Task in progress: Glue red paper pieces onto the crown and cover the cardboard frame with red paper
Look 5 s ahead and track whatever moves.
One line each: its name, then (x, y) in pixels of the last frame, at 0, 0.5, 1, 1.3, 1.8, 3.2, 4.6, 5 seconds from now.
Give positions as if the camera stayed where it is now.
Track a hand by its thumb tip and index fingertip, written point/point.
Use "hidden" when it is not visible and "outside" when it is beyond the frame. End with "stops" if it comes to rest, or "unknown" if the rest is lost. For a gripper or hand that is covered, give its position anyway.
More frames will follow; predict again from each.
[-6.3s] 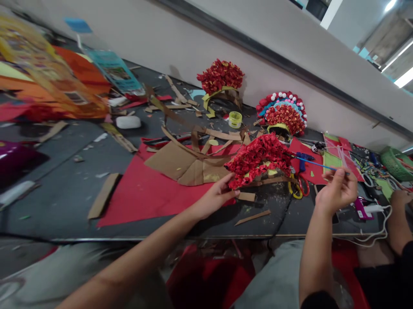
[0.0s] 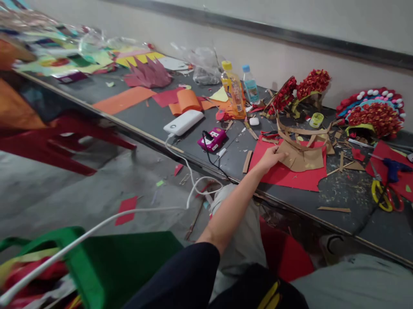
cardboard crown frame: (301, 153) (295, 143) (289, 126) (285, 116) (295, 120) (326, 160) (320, 149) (321, 151)
large red paper sheet: (288, 173) (288, 173) (285, 162) (311, 151) outside (323, 193) stops
left hand: (289, 154)/(286, 150) (283, 140)/(280, 140) (278, 125)/(274, 125) (269, 124)/(264, 120) (281, 131)/(276, 124) (309, 169)/(303, 160) (304, 159)/(298, 152) (303, 160)/(299, 151)

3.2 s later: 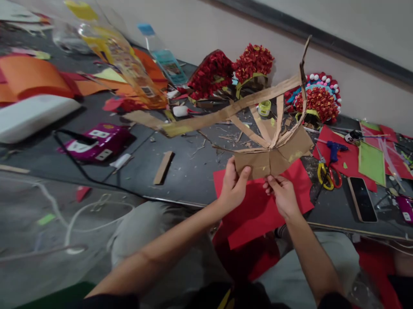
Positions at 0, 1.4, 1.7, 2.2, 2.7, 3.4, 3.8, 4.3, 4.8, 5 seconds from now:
cardboard crown frame: (270, 153) (260, 141) (263, 143) (252, 135) (250, 134) (249, 130) (247, 131) (250, 134) (250, 132) (249, 131)
large red paper sheet: (259, 206) (259, 206) (259, 206) (259, 206) (259, 206) (254, 205) (268, 193) (316, 178) (291, 170) (289, 171)
left hand: (248, 167)/(243, 156) (239, 156)/(237, 147) (242, 156)/(240, 146) (231, 150)/(231, 141) (231, 146)/(232, 140) (228, 143)/(226, 137) (225, 146)/(220, 137) (229, 145)/(225, 139) (227, 143)/(234, 142) (234, 148)/(233, 142)
right hand: (268, 176)/(264, 182) (367, 247)/(385, 241) (207, 202)/(199, 198) (224, 191)/(228, 196) unknown

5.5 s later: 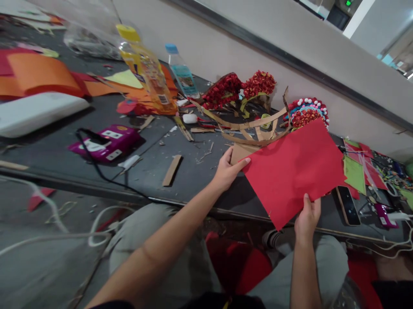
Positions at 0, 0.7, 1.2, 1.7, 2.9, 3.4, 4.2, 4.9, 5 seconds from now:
large red paper sheet: (294, 171) (296, 173) (293, 173) (290, 174) (294, 176) (282, 177) (282, 183) (269, 190) (267, 190)
left hand: (250, 159)/(243, 148) (252, 161)/(246, 150) (251, 161)/(244, 150) (246, 159)/(240, 146) (236, 158)/(240, 143) (238, 168)/(240, 149) (246, 154)/(252, 156) (250, 159)/(249, 157) (249, 160)/(248, 158)
right hand: (306, 193)/(311, 185) (311, 194)/(315, 186) (310, 196)/(314, 186) (304, 199)/(304, 191) (304, 201)/(307, 194) (296, 200)/(302, 193) (288, 202)/(292, 196) (277, 213)/(280, 208) (275, 213)/(278, 209)

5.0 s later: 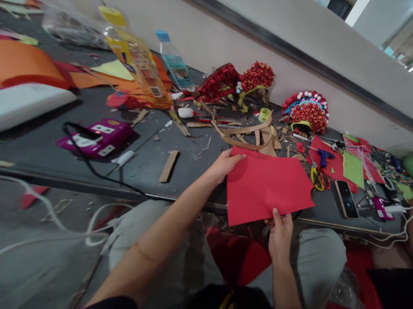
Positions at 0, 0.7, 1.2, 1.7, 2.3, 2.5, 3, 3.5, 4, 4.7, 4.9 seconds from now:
cardboard crown frame: (257, 139) (266, 131) (270, 135) (273, 141) (261, 138) (254, 140) (261, 125) (263, 133) (268, 142) (273, 147) (273, 148)
large red paper sheet: (268, 185) (280, 179) (288, 175) (298, 159) (290, 158) (306, 150) (275, 179) stops
blue hot glue gun: (324, 156) (324, 156) (324, 156) (324, 156) (324, 156) (324, 156) (324, 156) (342, 147) (313, 162) (280, 174) (288, 166)
left hand: (248, 155)/(248, 153) (247, 155)/(248, 150) (257, 162)/(257, 157) (262, 168)/(256, 178) (242, 168)/(251, 167) (227, 150)/(234, 148) (233, 148)/(238, 144) (237, 153)/(243, 150) (240, 160)/(248, 156) (244, 166)/(253, 161) (244, 166)/(253, 161)
right hand: (275, 208)/(278, 203) (284, 209)/(285, 203) (280, 191)/(288, 182) (285, 173)/(293, 168) (291, 173)/(296, 167) (303, 169)/(308, 164) (312, 160)/(319, 158) (336, 149)/(334, 153) (307, 173)/(305, 170) (279, 185)/(278, 182) (283, 179)/(283, 178)

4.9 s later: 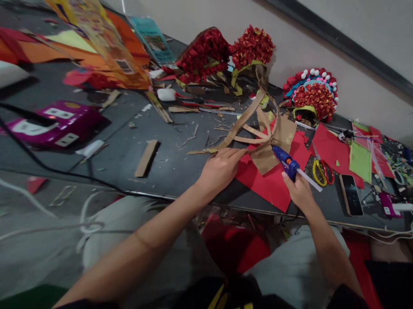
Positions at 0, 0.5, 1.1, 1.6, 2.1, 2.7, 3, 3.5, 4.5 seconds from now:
blue hot glue gun: (286, 161) (277, 171) (282, 167) (277, 174) (295, 163) (295, 164) (293, 166) (293, 168) (301, 167)
left hand: (235, 159)/(247, 153) (234, 156)/(244, 151) (232, 155)/(244, 151) (231, 153)/(242, 150) (229, 152)/(241, 149) (232, 154)/(244, 152) (229, 153)/(242, 151) (228, 152)/(242, 151) (224, 150)/(238, 148)
right hand: (281, 175)/(281, 174) (280, 181)/(279, 181) (282, 181)/(279, 174) (278, 185)/(277, 173) (293, 176)/(287, 177) (290, 176)/(289, 172) (289, 180)/(289, 174) (292, 179)/(290, 176) (296, 180)/(293, 176)

